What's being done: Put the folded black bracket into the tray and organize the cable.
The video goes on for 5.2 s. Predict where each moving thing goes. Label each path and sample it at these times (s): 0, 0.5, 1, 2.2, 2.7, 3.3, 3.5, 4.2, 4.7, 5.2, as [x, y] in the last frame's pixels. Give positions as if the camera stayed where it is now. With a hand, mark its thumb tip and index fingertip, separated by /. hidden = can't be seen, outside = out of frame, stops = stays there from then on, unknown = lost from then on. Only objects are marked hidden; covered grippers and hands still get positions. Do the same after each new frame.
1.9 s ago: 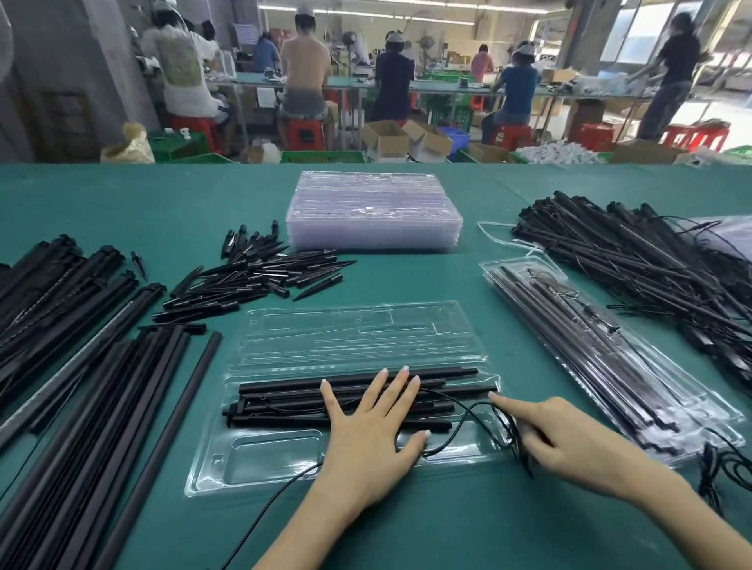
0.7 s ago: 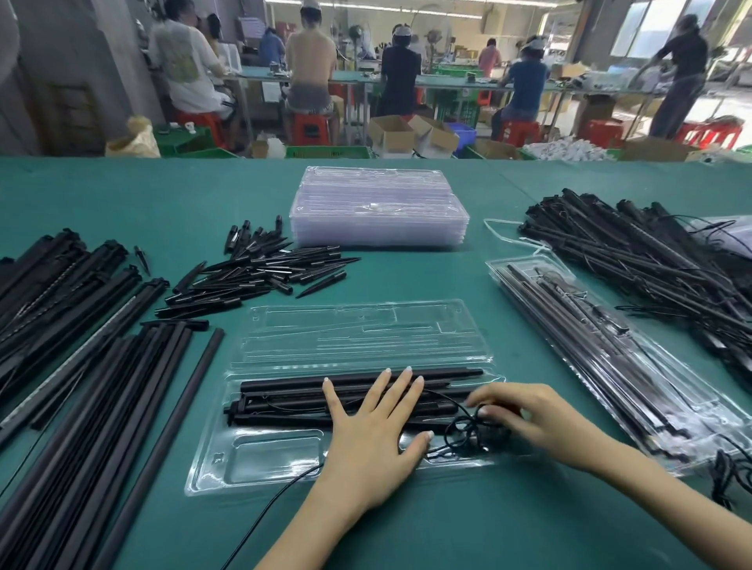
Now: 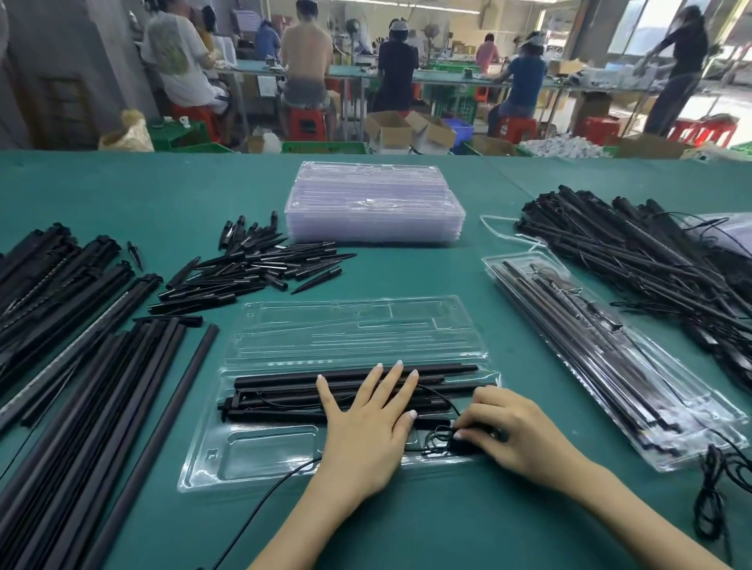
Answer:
clear plastic clamshell tray: [344, 385] [344, 385] [344, 385] [361, 382] [359, 380] [357, 388] [350, 389] stops
black cable with inline controller: [437, 442] [438, 441] [367, 452] [369, 452] [371, 455] [369, 455] [370, 455] [371, 455] [423, 442] [424, 442]
left hand: [411, 403]/[416, 362] [425, 407]/[400, 347] [215, 519]/[191, 539] [330, 308]/[322, 296] [366, 279]/[331, 286] [349, 306]/[343, 284] [329, 333]/[343, 284] [366, 418]/[396, 397] [403, 430]/[417, 388] [401, 430]/[416, 391]
right hand: [455, 427]/[461, 428] [475, 450]/[458, 425] [471, 431]/[452, 421] [439, 438]/[462, 448] [438, 439]/[455, 438] [439, 425]/[427, 381] [440, 428]/[428, 391] [441, 425]/[430, 384] [445, 453]/[449, 411] [446, 436]/[453, 399]

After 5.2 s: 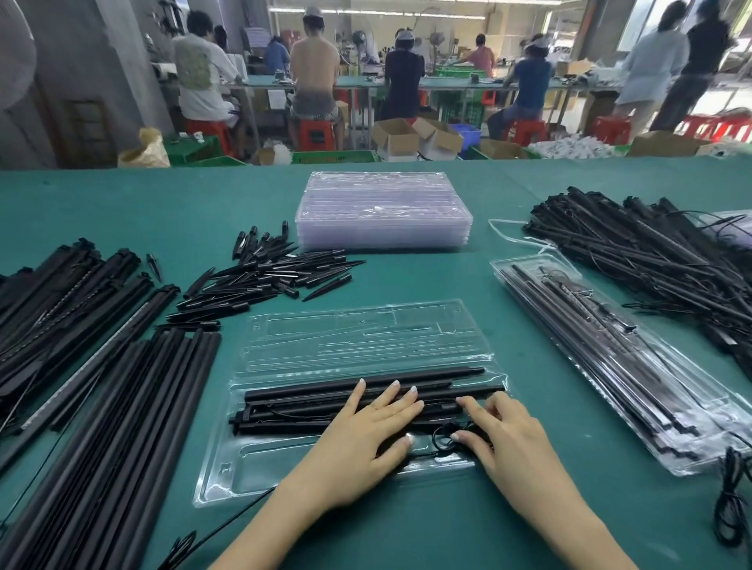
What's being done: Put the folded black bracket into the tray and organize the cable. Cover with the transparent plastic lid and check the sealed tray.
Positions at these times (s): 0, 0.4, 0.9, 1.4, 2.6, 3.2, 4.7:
clear plastic clamshell tray: [356, 394] [356, 394] [356, 394] [356, 394] [365, 390] [357, 387] [370, 429]
black cable with inline controller: [435, 445] [407, 455] [388, 460] [382, 460] stops
left hand: [411, 434]/[426, 395] [407, 429]/[423, 389] [386, 427]/[405, 391] [332, 412]/[344, 369] [328, 311]/[320, 301] [348, 292]/[318, 319] [192, 544]/[167, 512]
right hand: [457, 440]/[462, 403] [458, 450]/[465, 413] [465, 422]/[458, 411] [463, 424]/[459, 415] [451, 439]/[454, 413] [456, 447]/[451, 415] [473, 452]/[449, 416]

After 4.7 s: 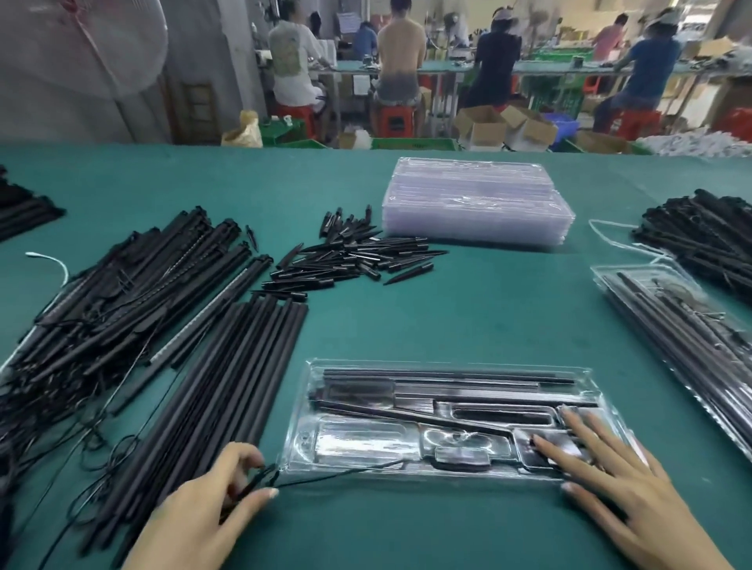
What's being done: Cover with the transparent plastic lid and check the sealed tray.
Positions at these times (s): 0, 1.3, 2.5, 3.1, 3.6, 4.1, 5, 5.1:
clear plastic clamshell tray: [458, 421] [456, 411] [452, 410] [448, 412] [446, 411] [446, 411] [445, 407] [448, 405]
black cable with inline controller: [461, 458] [464, 445] [584, 446] stops
left hand: [281, 490]/[264, 457] [296, 367]/[284, 357] [437, 437]/[458, 394] [509, 421]/[549, 394] [517, 423]/[558, 404] [514, 419]/[551, 387] [491, 401]/[512, 341] [493, 401]/[512, 341]
right hand: [566, 468]/[538, 424] [571, 463]/[541, 433] [609, 448]/[625, 456] [605, 452]/[635, 486] [612, 450]/[629, 480] [608, 445]/[616, 473] [609, 438]/[640, 467] [610, 435]/[640, 466]

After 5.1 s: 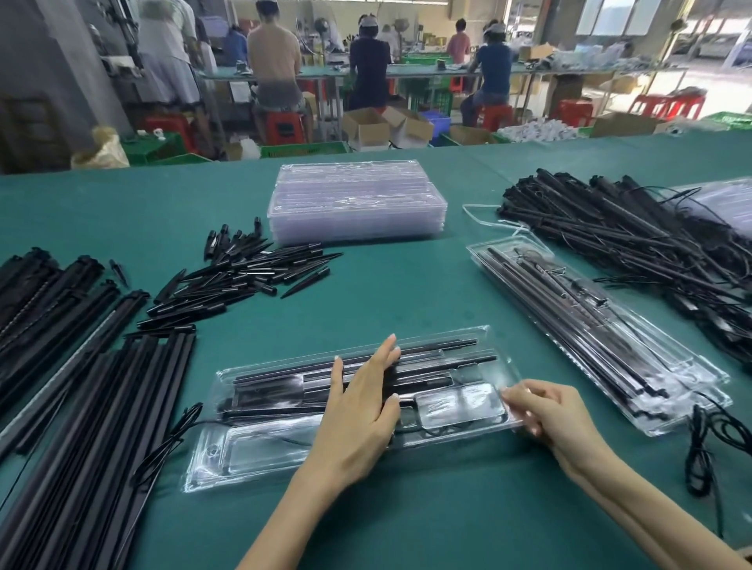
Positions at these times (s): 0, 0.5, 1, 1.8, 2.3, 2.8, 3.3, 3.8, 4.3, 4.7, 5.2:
left hand: [393, 391]/[399, 330] [391, 396]/[400, 334] [399, 403]/[405, 343] [401, 402]/[405, 342] [396, 396]/[398, 339] [397, 396]/[400, 338] [399, 397]/[401, 338] [398, 395]/[399, 337] [352, 381]/[371, 350] [350, 394]/[353, 353] [361, 389]/[342, 344]
right hand: [495, 392]/[519, 412] [495, 389]/[502, 407] [503, 420]/[509, 431] [501, 418]/[520, 428] [500, 426]/[514, 439] [505, 402]/[523, 431] [500, 399]/[522, 434] [494, 412]/[502, 423] [490, 404]/[512, 432] [399, 434]/[404, 378] [363, 444]/[394, 447]

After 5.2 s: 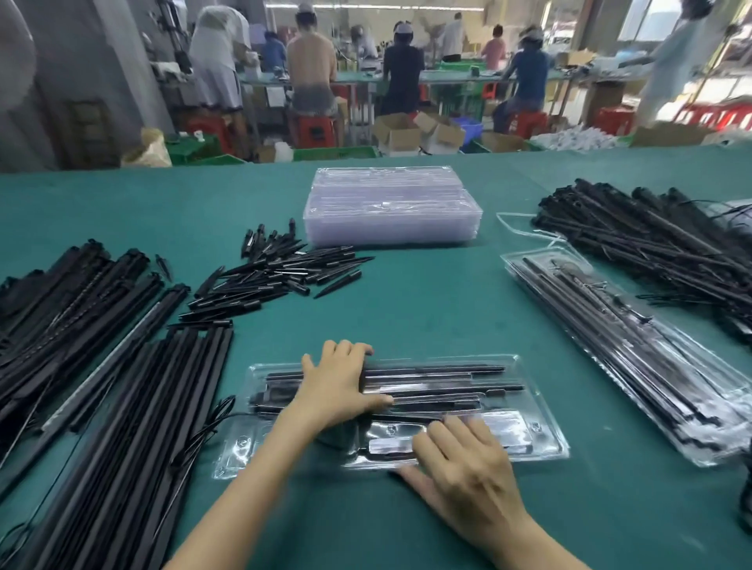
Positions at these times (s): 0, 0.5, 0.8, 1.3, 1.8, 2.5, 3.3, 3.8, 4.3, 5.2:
clear plastic clamshell tray: [390, 414] [383, 394] [402, 397] [400, 396] [397, 398] [391, 399] [390, 401] [386, 403] [387, 403] [391, 410]
left hand: [392, 393]/[374, 347] [403, 364]/[372, 358] [410, 375]/[394, 366] [406, 372]/[365, 361] [400, 370]/[355, 360] [393, 375]/[349, 366] [392, 376]/[348, 368] [389, 377]/[348, 372] [386, 377]/[333, 370] [381, 375]/[343, 360]
right hand: [395, 448]/[426, 454] [450, 374]/[433, 385] [410, 364]/[416, 372] [410, 373]/[427, 383] [404, 373]/[421, 382] [398, 378]/[418, 393] [403, 376]/[413, 387] [395, 378]/[406, 393] [397, 381]/[411, 392] [398, 358]/[402, 388]

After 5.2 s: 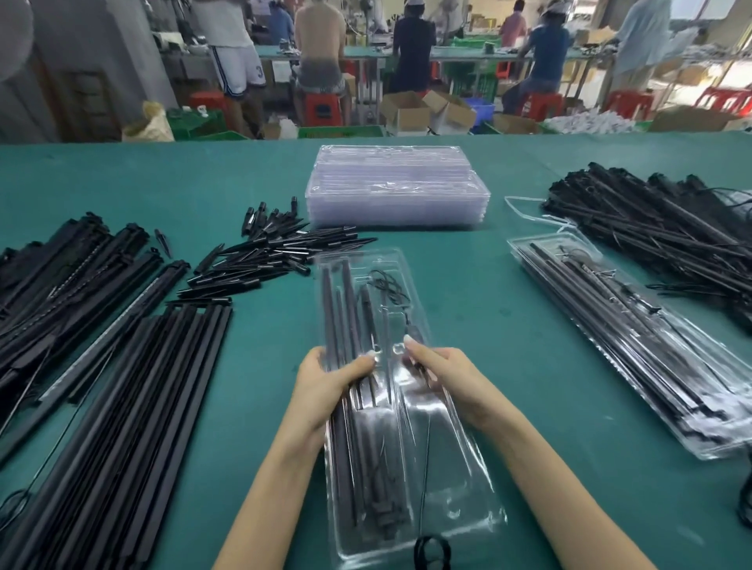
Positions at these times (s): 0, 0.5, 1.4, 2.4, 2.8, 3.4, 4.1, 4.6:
clear plastic clamshell tray: [388, 394] [335, 368] [329, 375] [319, 367] [317, 364] [320, 372] [331, 380] [383, 392]
left hand: [378, 358]/[341, 342] [321, 333]/[261, 332] [315, 337]/[262, 338] [301, 327]/[242, 329] [303, 325]/[242, 329] [303, 328]/[248, 332] [317, 335]/[266, 336] [381, 362]/[336, 330]
right hand: [397, 341]/[400, 371] [408, 439]/[412, 453] [388, 451]/[419, 473] [394, 435]/[400, 441] [397, 433]/[394, 439] [392, 437]/[392, 447] [403, 450]/[422, 457] [428, 323]/[416, 336]

